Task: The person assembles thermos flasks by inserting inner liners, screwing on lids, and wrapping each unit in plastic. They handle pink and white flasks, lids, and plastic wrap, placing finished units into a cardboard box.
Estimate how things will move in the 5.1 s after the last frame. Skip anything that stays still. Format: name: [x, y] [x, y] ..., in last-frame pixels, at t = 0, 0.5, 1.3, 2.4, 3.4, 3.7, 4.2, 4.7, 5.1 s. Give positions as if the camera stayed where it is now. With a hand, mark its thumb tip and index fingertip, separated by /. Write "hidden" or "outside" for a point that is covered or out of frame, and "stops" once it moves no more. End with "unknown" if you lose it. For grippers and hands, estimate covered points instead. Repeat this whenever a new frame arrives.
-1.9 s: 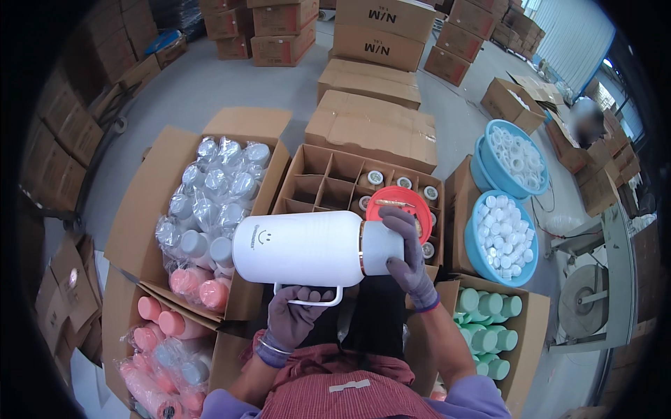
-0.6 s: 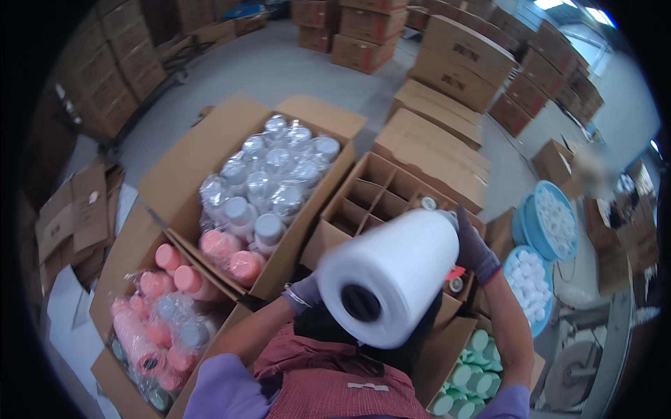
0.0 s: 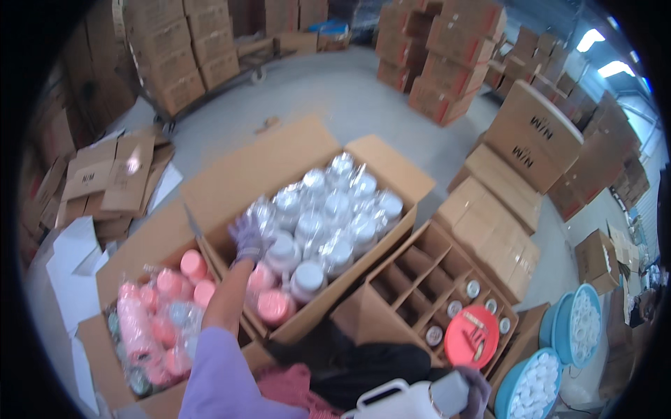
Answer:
white thermos flask: [411, 402] [417, 389] [395, 406] [397, 406] [217, 335] [200, 348] stops
clear plastic bag: [260, 216] [299, 191] [502, 285] [406, 395] [217, 336] [200, 346] stops
pink thermos body: [207, 293] [207, 293] [207, 293] [207, 293] [207, 293] [207, 293] [191, 298] [437, 360] [395, 413]
pink cup lid: [204, 291] [204, 291] [204, 291] [204, 291] [204, 291] [204, 291] [171, 290] [330, 386] [450, 317]
pink thermos base with black plug: hidden hidden hidden hidden hidden hidden hidden [509, 325] [432, 383]
left hand: [274, 239]/[253, 213] [301, 183]/[306, 185] [434, 325]/[438, 300] [365, 384]/[377, 370] [224, 358]/[223, 352] [201, 277]/[199, 276] [178, 305]/[164, 265] [319, 360]/[338, 373] [462, 320]/[455, 307]
right hand: [473, 392]/[461, 371] [465, 359]/[452, 353] [523, 302]/[505, 272] outside [318, 373]/[318, 362] [325, 377]/[325, 367] [303, 344]/[311, 321] [511, 353]/[508, 337] [412, 390]/[426, 383]

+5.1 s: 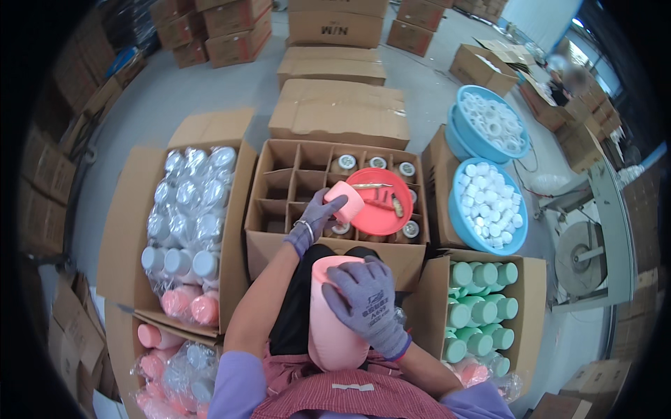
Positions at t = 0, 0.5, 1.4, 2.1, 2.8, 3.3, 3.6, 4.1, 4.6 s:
pink cup lid: [344, 201] [286, 180] stops
pink thermos base with black plug: [341, 270] [349, 270] [301, 200] [285, 209] [313, 179] [274, 238] [274, 224] [347, 267] [347, 283]
red round tray: [379, 201] [379, 201] [380, 201] [292, 188] [289, 198] stops
silver glass liner: hidden hidden hidden [378, 229] [372, 203] [352, 248] [343, 275] hidden hidden
left hand: [344, 196]/[337, 189] [293, 252]/[303, 235] [287, 201]/[287, 196] [285, 224]/[269, 205] [355, 214]/[354, 191] [322, 252]/[318, 235] [251, 233]/[271, 218] [332, 280]/[344, 267] [324, 256]/[332, 243]
right hand: [327, 290]/[332, 274] [371, 289]/[365, 264] [374, 234]/[377, 215] [319, 222]/[314, 212] [359, 226]/[369, 192] [359, 261]/[361, 208] [343, 289]/[340, 272] [374, 250]/[357, 244] [366, 315]/[351, 295]

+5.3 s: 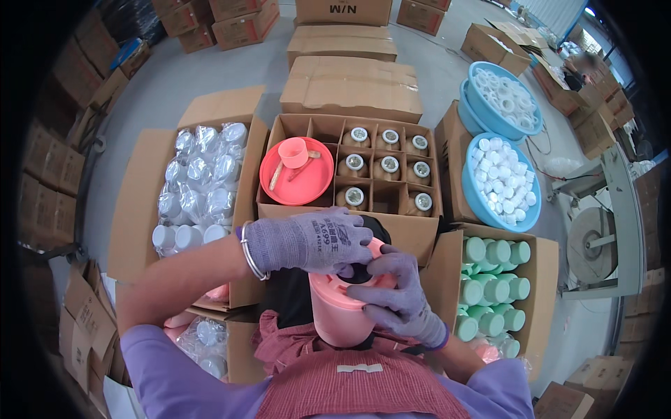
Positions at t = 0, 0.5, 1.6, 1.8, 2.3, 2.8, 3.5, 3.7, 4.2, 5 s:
pink thermos body: [344, 312] [359, 290] [351, 291] [360, 293] [345, 302] [321, 312] [338, 300] [340, 296] [335, 309] [333, 308]
pink thermos base with black plug: [352, 272] [370, 246] [364, 247] [374, 251] [356, 268] [311, 275] [345, 254] [348, 254] [344, 258] [351, 270]
left hand: [349, 271]/[364, 258] [357, 236]/[370, 217] [368, 326]/[380, 294] [341, 297]/[340, 265] [304, 274]/[313, 262] [317, 274]/[295, 268] [343, 248]/[356, 238] [348, 241]/[362, 229] [350, 261]/[363, 246] [319, 298]/[316, 280]
right hand: [369, 306]/[355, 291] [388, 216]/[371, 202] [366, 261]/[346, 243] [370, 259]/[348, 240] [374, 254]/[354, 232] [330, 252]/[318, 243] [350, 228]/[338, 210] [352, 237]/[354, 201] [337, 275]/[312, 218] [483, 157]/[488, 137]

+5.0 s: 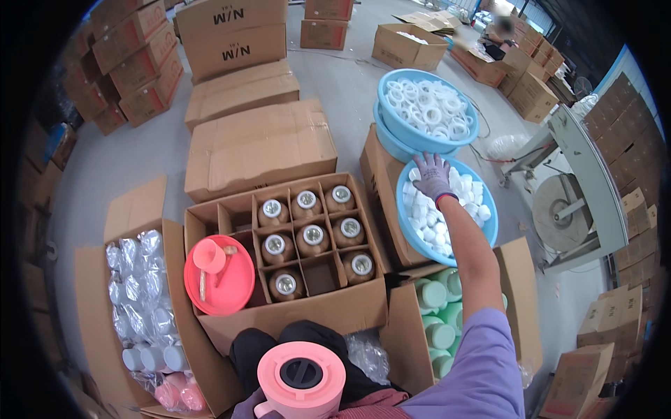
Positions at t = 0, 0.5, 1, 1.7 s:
pink thermos body: [302, 400] [311, 398] [244, 334] [193, 344]
pink thermos base with black plug: [301, 373] [309, 366] [181, 346] [147, 368]
white stopper: hidden [453, 222] [360, 331] [250, 311]
left hand: [279, 412]/[273, 388] [275, 407]/[279, 393] [230, 374]/[227, 380] [206, 380]/[204, 384]
right hand: [416, 183]/[416, 158] [444, 226]/[456, 215] [368, 341]/[367, 319] [245, 318]/[246, 304]

